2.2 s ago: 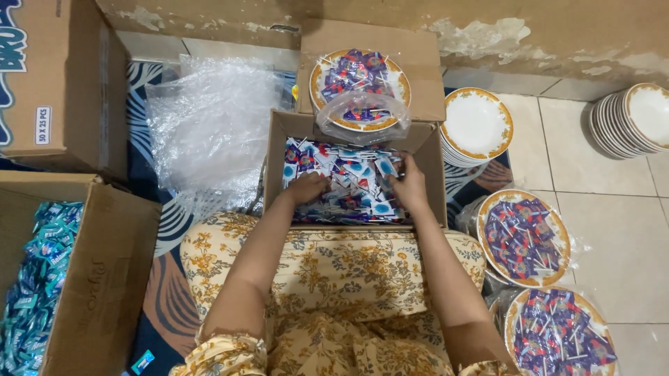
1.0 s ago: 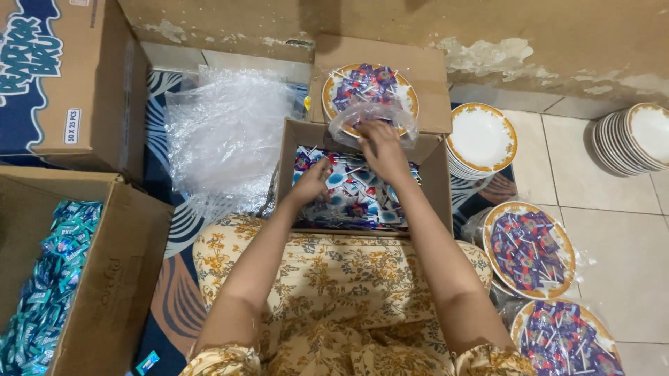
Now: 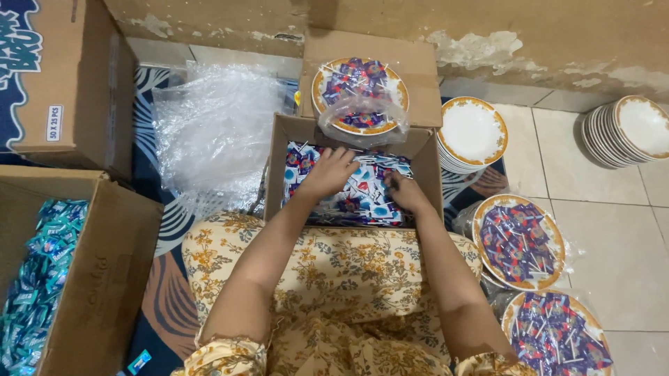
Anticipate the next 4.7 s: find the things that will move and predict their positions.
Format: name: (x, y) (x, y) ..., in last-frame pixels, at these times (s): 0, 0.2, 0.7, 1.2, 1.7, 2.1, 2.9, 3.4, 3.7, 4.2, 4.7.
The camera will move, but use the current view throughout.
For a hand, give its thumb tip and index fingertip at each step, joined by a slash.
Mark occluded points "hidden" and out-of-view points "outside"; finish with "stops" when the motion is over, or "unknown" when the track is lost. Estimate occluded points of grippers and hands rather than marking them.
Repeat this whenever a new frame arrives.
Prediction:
purple wrapped lollipop: hidden hidden (399, 178) (390, 145) hidden hidden hidden hidden hidden hidden hidden
left hand: (350, 168)/(356, 165) (328, 200)/(334, 187) (326, 188)/(328, 188) (317, 175)/(322, 173) (314, 173)/(322, 168) (314, 170)/(320, 149) (350, 151)/(366, 130) (346, 189)/(349, 183) (345, 187)/(349, 184) (333, 170)/(340, 167) (320, 172)/(326, 153)
right hand: (389, 190)/(386, 182) (383, 196)/(377, 188) (395, 176)/(397, 167) (398, 137)/(397, 136) (370, 136)/(376, 126) (375, 128)/(381, 119) (397, 176)/(396, 172) (381, 209)/(390, 189) (388, 196)/(388, 187) (399, 145)/(404, 139) (364, 128)/(377, 117)

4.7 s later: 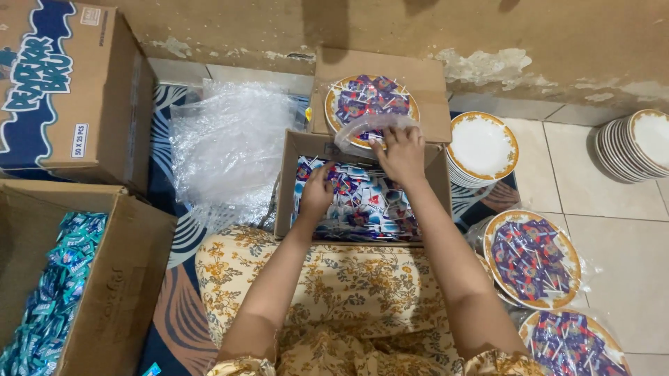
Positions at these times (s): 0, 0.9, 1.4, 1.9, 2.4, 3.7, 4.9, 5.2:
left hand: (328, 184)/(334, 166) (359, 138)/(354, 137) (363, 147)/(357, 143) (361, 181)/(367, 179) (353, 185)/(359, 179) (322, 180)/(322, 176) (325, 183)/(324, 169) (321, 175)/(328, 171)
right hand: (372, 142)/(384, 131) (414, 182)/(417, 178) (408, 193)/(408, 188) (395, 213)/(398, 199) (390, 213)/(390, 207) (361, 147)/(361, 141) (394, 148)/(394, 140) (384, 151)/(384, 141)

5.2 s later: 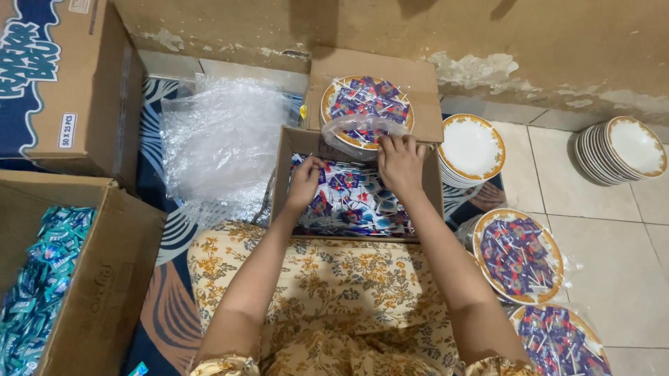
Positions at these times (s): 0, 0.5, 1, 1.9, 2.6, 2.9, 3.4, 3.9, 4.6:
purple wrapped lollipop: hidden hidden hidden (394, 192) (389, 135) hidden hidden hidden hidden
white and blue wrapped lollipop: hidden hidden hidden (324, 190) (322, 193) (323, 195) (335, 168) hidden hidden
left hand: (317, 172)/(324, 168) (367, 156)/(368, 141) (354, 158)/(367, 146) (322, 196)/(326, 187) (319, 198)/(324, 188) (318, 202)/(325, 190) (330, 175)/(333, 157) (364, 146)/(368, 132) (318, 210)/(325, 205)
right hand: (380, 149)/(380, 139) (399, 176)/(404, 171) (398, 196)/(398, 190) (387, 200)/(389, 188) (381, 150)/(382, 137) (369, 152)/(372, 138) (396, 173)/(403, 167) (401, 190)/(401, 184) (390, 212)/(385, 199)

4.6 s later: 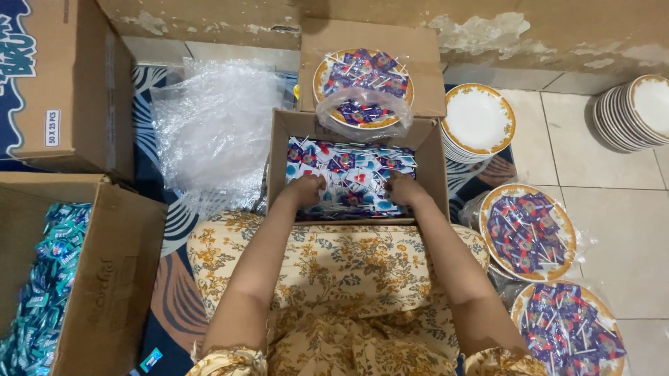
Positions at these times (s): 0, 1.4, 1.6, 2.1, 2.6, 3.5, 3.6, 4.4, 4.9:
left hand: (316, 197)/(323, 192) (312, 181)/(321, 154) (316, 179)/(320, 168) (319, 172)/(316, 147) (362, 128)/(375, 123) (348, 128)/(364, 119) (340, 128)/(361, 119) (310, 175)/(302, 155) (312, 191)/(312, 170)
right hand: (390, 196)/(385, 183) (392, 131)/(392, 120) (367, 141)/(361, 129) (371, 154)/(372, 138) (394, 185)/(393, 170) (391, 191)/(387, 183) (390, 191)/(387, 183) (386, 204)/(386, 193) (399, 181)/(397, 167)

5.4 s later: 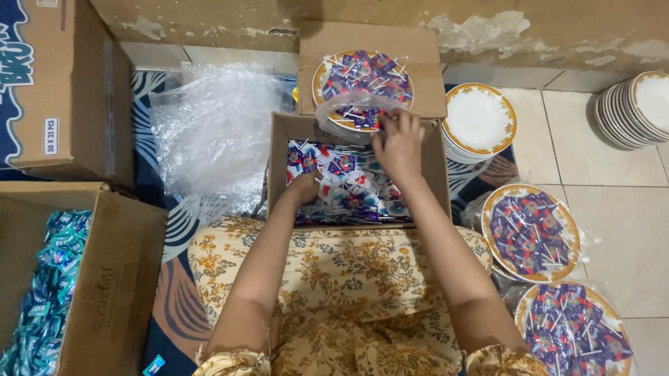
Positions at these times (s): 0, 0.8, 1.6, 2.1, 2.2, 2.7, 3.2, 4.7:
clear plastic bag: (363, 106) (363, 106) (363, 106) (363, 106) (363, 107) (365, 113) (363, 117) (364, 134)
left hand: (316, 183)/(321, 179) (343, 140)/(349, 139) (315, 114)/(319, 105) (339, 143)/(334, 135) (322, 138)/(320, 134) (324, 169)/(327, 154) (328, 163)/(324, 159) (315, 200)/(316, 197)
right hand: (373, 137)/(380, 120) (385, 174)/(385, 166) (419, 137)/(421, 129) (391, 136)/(402, 131) (404, 140)/(411, 138) (416, 151)/(414, 141) (394, 154)/(407, 144) (408, 197)/(409, 193)

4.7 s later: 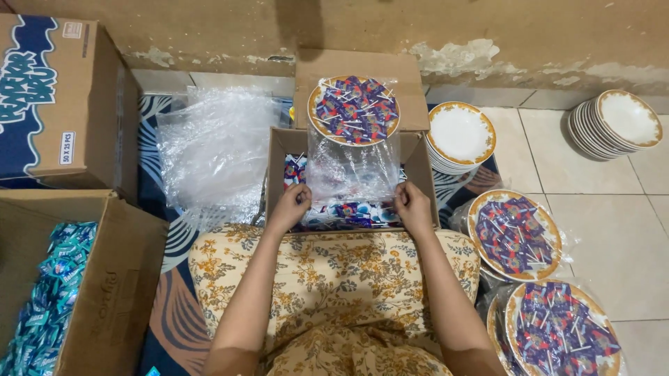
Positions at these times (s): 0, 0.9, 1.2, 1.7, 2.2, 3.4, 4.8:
gold-rimmed plate of lollipops: (353, 111) (353, 111) (353, 111) (353, 111) (351, 111) (411, 172) (624, 357)
clear plastic bag: (353, 142) (352, 145) (351, 144) (352, 143) (351, 138) (412, 177) outside
left hand: (309, 202)/(311, 200) (307, 203)/(306, 201) (293, 180)/(296, 176) (313, 196)/(312, 182) (333, 121)/(325, 119) (385, 169)/(386, 153) (601, 324)/(609, 317)
right hand: (396, 199)/(397, 194) (386, 209)/(382, 205) (400, 191)/(399, 193) (380, 207)/(387, 218) (380, 191)/(383, 187) (445, 183)/(431, 181) outside

